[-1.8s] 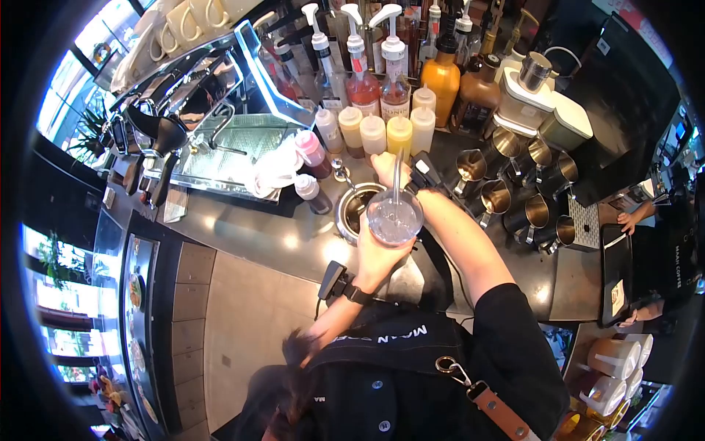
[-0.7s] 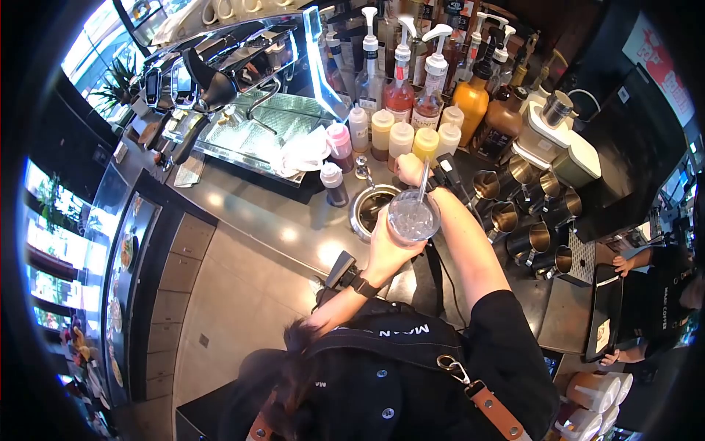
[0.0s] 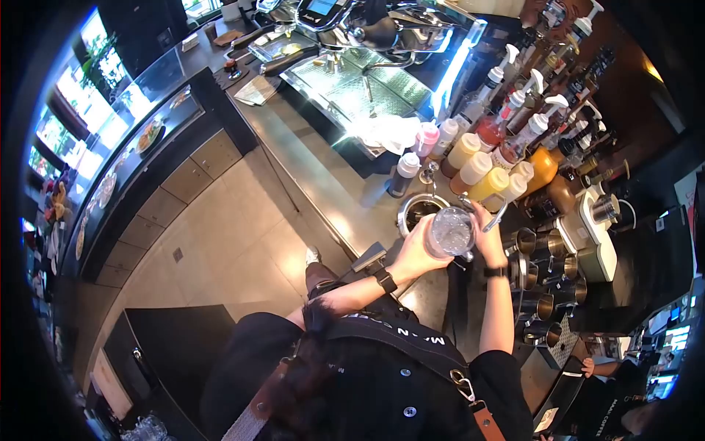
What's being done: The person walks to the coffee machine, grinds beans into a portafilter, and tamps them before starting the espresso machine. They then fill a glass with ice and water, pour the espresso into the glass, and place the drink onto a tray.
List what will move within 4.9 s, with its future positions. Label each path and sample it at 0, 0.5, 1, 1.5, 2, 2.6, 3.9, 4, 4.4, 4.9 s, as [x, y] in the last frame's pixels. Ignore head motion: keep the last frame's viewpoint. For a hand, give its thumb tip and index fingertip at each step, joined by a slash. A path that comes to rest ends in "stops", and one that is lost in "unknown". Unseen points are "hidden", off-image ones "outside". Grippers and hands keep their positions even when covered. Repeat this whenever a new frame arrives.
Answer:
clear drinking glass with ice: [451, 234] [369, 204] stops
small espresso cup with handle: [291, 50] [291, 50] [291, 50] [291, 50] [291, 50] [291, 50] [279, 35] stops
left hand: [450, 258]/[440, 215] [383, 221]/[359, 196] [377, 227]/[355, 189] [246, 225]/[248, 219] [198, 176]/[203, 176] [221, 122]/[222, 121] [240, 106]/[243, 115] stops
right hand: [472, 216]/[474, 201] [485, 300]/[475, 312] [395, 275]/[396, 288] [250, 177]/[251, 175] [251, 83]/[254, 86] [278, 57]/[277, 62] [265, 47]/[266, 50] [265, 48]/[264, 51] [262, 46]/[258, 52] [262, 46]/[263, 48]

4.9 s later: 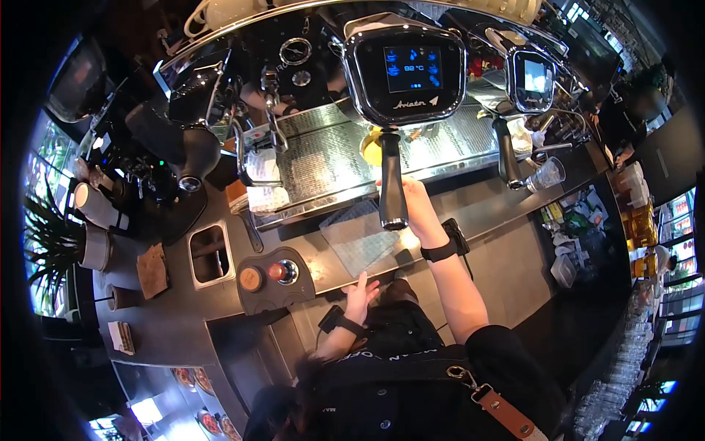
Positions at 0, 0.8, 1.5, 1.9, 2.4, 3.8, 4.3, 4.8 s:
small espresso cup with handle: [377, 149] [501, 213] [579, 177] [573, 172] [568, 163] [580, 170] [468, 230] [372, 154]
right hand: [386, 181]/[377, 183] [507, 236]/[498, 243] [580, 191]/[574, 195] [575, 187]/[569, 191] [573, 178]/[570, 183] [582, 181]/[574, 181] [493, 249]/[480, 257] [386, 183]/[375, 179]

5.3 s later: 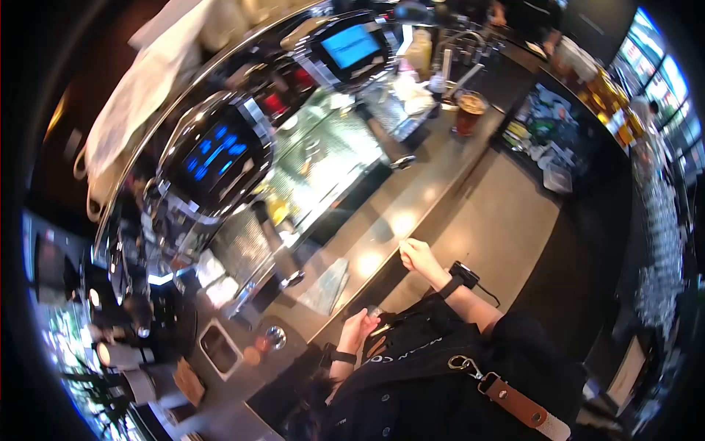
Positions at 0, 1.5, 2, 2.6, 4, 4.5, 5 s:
clear drinking glass with ice: [468, 114] [476, 103] [545, 62] [553, 36] [542, 20] [554, 13] [554, 13]
left hand: [365, 309]/[373, 312] [473, 115]/[454, 113] [537, 79]/[525, 73] [546, 49]/[535, 39] [530, 39]/[521, 31] [550, 59]/[548, 55] [559, 85]/[555, 81]
right hand: [401, 240]/[405, 254] [547, 149]/[544, 149] [568, 112]/[566, 111] [582, 106]/[583, 98] [575, 106]/[578, 103] [574, 100]/[574, 95] [575, 111]/[573, 105]

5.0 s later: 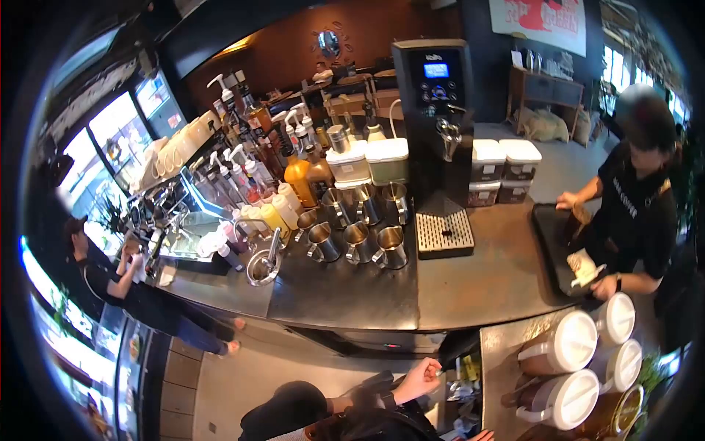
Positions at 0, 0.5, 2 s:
left hand: [439, 381]/[439, 368] [453, 364]/[453, 364] [424, 324]/[437, 327]
right hand: [462, 432]/[478, 422] [466, 417]/[484, 407] [471, 427]/[493, 430]

